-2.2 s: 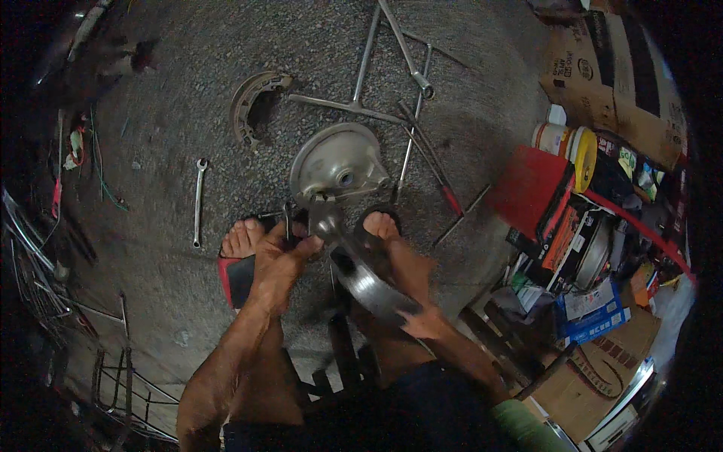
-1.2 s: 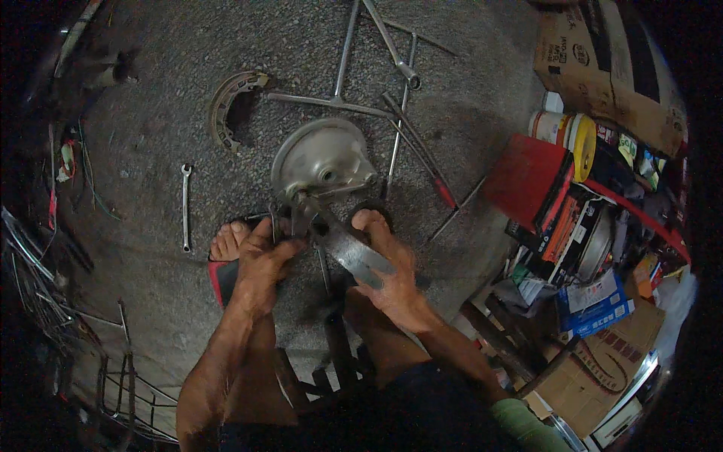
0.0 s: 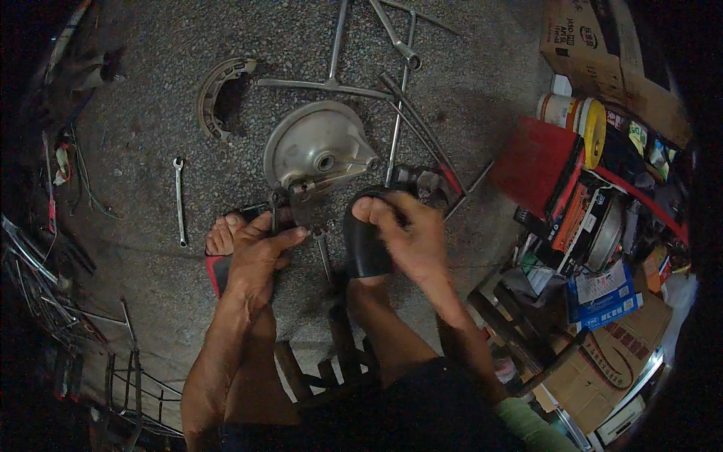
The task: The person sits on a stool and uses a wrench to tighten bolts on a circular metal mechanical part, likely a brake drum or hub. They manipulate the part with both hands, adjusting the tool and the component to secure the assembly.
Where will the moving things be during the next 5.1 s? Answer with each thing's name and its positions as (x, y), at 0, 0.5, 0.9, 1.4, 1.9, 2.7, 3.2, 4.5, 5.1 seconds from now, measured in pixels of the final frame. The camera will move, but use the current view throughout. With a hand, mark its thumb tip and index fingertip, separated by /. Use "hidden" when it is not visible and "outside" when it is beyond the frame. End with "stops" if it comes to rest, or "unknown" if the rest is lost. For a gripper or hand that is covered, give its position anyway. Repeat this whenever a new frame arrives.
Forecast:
claw hammer: (425, 190) (425, 190) (425, 190) (425, 190) (420, 200) (429, 221) (411, 227) (421, 233) (387, 214)
round metal brake backing plate: (317, 150) (326, 157) (322, 165) (325, 144) (320, 142) (334, 156) stops
small combination wrench: (275, 212) (251, 210) (256, 201) (256, 152) (253, 124) (276, 144) (266, 147) stops
metal brake lever arm: (300, 208) (318, 204) (330, 238) (300, 243) stops
short steel brake camshaft: hidden hidden hidden (305, 181) (290, 170) (320, 191) (314, 194) (319, 199) hidden
left hand: (301, 229)/(299, 218) (281, 220)/(273, 206) (285, 203)/(279, 199) (274, 153)/(279, 166) (265, 121)/(274, 141) (298, 143)/(287, 180) (285, 144)/(280, 181) (287, 149)/(278, 183) (290, 145)/(284, 182)
right hand: (376, 210)/(385, 204) (310, 215)/(330, 196) (316, 240)/(331, 217) (360, 213)/(376, 212) (406, 215)/(424, 205) (393, 253)/(409, 234) (368, 253)/(371, 233) (383, 274)/(384, 244) (374, 237)/(373, 222)

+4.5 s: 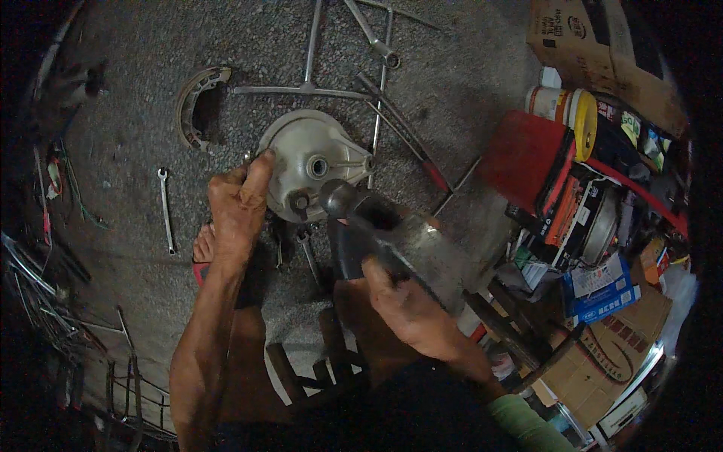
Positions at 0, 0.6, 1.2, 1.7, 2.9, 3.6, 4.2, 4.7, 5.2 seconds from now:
claw hammer: (393, 237) (361, 217) (431, 220) (411, 209) stops
round metal brake backing plate: (312, 165) (312, 161) (319, 165) (318, 165) (333, 145) (318, 144) (286, 156) stops
small combination wrench: (247, 159) (244, 155) (260, 165) (261, 152) (280, 184) (226, 190) (231, 192) (246, 204) (249, 202)
short steel brake camshaft: (300, 202) hidden hidden hidden (318, 184) (270, 174) (257, 165) (284, 179) (279, 176)
left hand: (266, 153)/(260, 188) (268, 150)/(266, 186) (280, 161)/(272, 197) (279, 150)/(286, 170) (304, 198)/(300, 210) (248, 189)/(253, 200) (256, 199)/(257, 177) (275, 214)/(270, 187) (276, 226)/(267, 197)
right hand: (365, 277)/(364, 247) (355, 240)/(355, 224) (415, 221)/(430, 226) (399, 220)/(418, 198) (337, 192)/(364, 143) (341, 154)/(351, 147) (329, 177)/(347, 167) (310, 160)/(310, 153) (287, 190)/(291, 176)

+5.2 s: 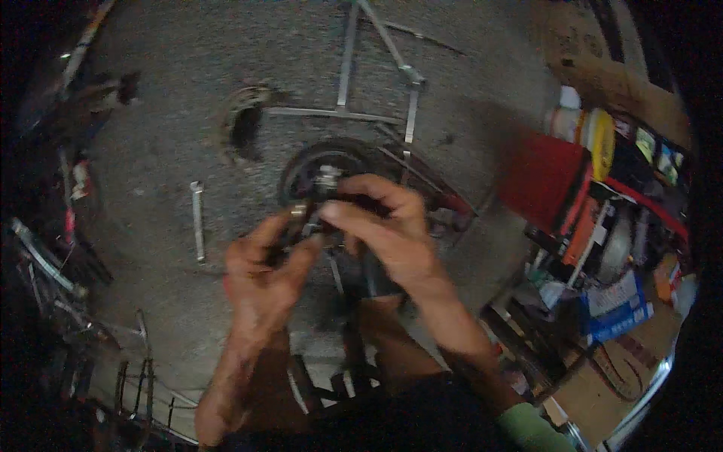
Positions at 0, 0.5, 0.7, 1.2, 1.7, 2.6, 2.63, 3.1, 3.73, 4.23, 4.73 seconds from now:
small combination wrench: (294, 221) (306, 214) (289, 225) (204, 251) (198, 256) stops
short steel brake camshaft: (321, 198) (340, 196) (324, 201) (349, 221) (332, 227) (284, 241) (286, 241) (291, 241) (305, 254) (292, 214) (283, 216)
dark dirty rag: (96, 102) (96, 102) (96, 102) (96, 102) (114, 98) (254, 170) (254, 171) (261, 178) (261, 192) (248, 188) (265, 189)
left hand: (316, 245)/(307, 216) (332, 236)/(318, 213) (315, 241)/(305, 225) (211, 242)/(203, 235) (129, 124)/(127, 90) (260, 240)/(252, 227) (262, 240)/(253, 227) (283, 230)/(272, 205) (278, 221)/(278, 209) (246, 216)/(258, 208) (285, 231)/(284, 214)
right hand: (330, 212)/(332, 198) (343, 205)/(344, 195) (318, 218)/(324, 213) (329, 234)/(342, 225) (334, 245)/(339, 233) (290, 257)/(291, 236) (290, 257)/(292, 236) (309, 266)/(305, 239) (307, 262)/(313, 242) (305, 246)/(310, 229) (299, 254)/(303, 231)

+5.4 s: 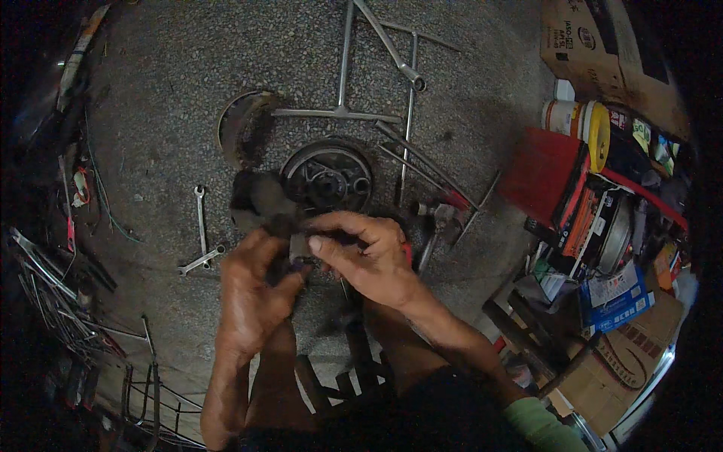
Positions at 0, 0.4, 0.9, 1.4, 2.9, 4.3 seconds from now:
round metal brake backing plate: (328, 181) (328, 181) (328, 181) (328, 181) (256, 192) (307, 199)
short steel brake camshaft: (315, 222) (334, 223) (423, 190) (415, 185) (423, 195) (393, 210)
dark dirty rag: (265, 199) (271, 198) (162, 183) (160, 152) stops
left hand: (299, 270)/(291, 249) (295, 257)/(285, 247) (125, 212)/(121, 195) (338, 261)/(346, 236) (239, 238)/(227, 206) (279, 225)/(277, 221)
right hand: (315, 242)/(315, 224) (353, 208)/(347, 204) (441, 186)/(442, 182) (413, 196)/(416, 182) (411, 202)/(423, 189) (406, 213)/(403, 172)

